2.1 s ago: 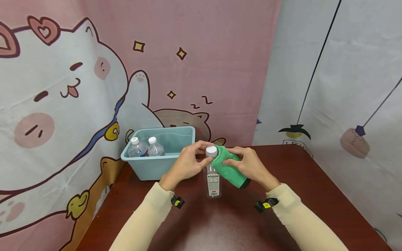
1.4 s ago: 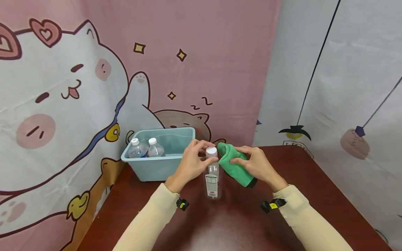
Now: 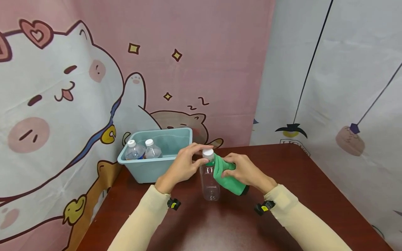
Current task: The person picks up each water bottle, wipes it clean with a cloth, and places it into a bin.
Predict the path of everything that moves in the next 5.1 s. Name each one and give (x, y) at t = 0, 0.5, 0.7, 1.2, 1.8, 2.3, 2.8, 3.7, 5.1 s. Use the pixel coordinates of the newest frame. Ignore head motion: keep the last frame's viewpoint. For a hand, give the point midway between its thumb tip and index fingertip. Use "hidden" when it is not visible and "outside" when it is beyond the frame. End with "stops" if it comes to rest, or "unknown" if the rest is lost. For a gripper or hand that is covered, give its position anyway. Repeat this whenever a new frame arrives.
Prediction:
green cloth: (228, 178) (230, 195) (230, 196) (230, 190) (225, 174) (222, 172) (228, 183) (230, 196) (223, 173)
right hand: (224, 170) (225, 190) (225, 193) (225, 183) (220, 163) (218, 162) (225, 176) (227, 190) (219, 164)

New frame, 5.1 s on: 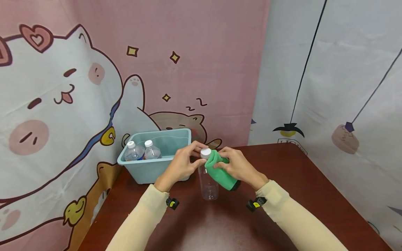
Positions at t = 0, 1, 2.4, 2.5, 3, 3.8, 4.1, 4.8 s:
green cloth: (221, 173) (228, 197) (220, 172) (221, 172) (229, 168) (222, 170) (219, 171) (224, 180)
right hand: (218, 163) (224, 192) (217, 160) (218, 159) (228, 156) (220, 158) (215, 158) (218, 170)

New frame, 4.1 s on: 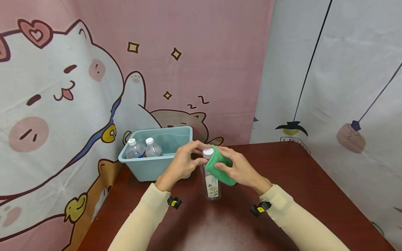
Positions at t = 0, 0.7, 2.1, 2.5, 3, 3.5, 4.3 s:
green cloth: (220, 169) (226, 179) (232, 188) (225, 172) (224, 172) (230, 184) (232, 197)
right hand: (217, 157) (220, 169) (224, 178) (218, 161) (217, 165) (223, 177) (225, 194)

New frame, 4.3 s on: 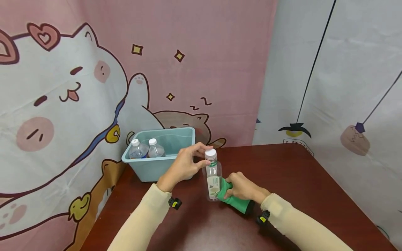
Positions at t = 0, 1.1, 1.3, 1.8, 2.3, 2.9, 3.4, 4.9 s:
clear plastic bottle with white cap and pale label: (213, 178) (212, 179) (212, 179) (212, 179) (213, 178) (213, 177) (213, 179) (210, 155)
green cloth: (234, 198) (227, 170) (225, 170) (230, 176) (233, 196) (234, 196) (229, 175) (243, 174)
left hand: (216, 157) (215, 157) (214, 156) (215, 156) (216, 157) (216, 157) (216, 156) (206, 132)
right hand: (227, 195) (221, 160) (218, 160) (223, 169) (227, 192) (227, 189) (223, 166) (241, 161)

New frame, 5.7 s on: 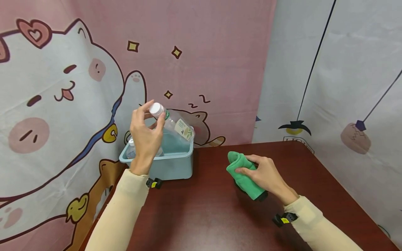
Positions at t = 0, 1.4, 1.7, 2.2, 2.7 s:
clear plastic bottle with white cap and pale label: (177, 125) (177, 147) stops
green cloth: (245, 178) (245, 180) (247, 181) (255, 174) (274, 158)
left hand: (163, 108) (179, 134) (179, 134) (178, 138) (183, 156)
right hand: (242, 164) (242, 167) (244, 168) (253, 161) (274, 151)

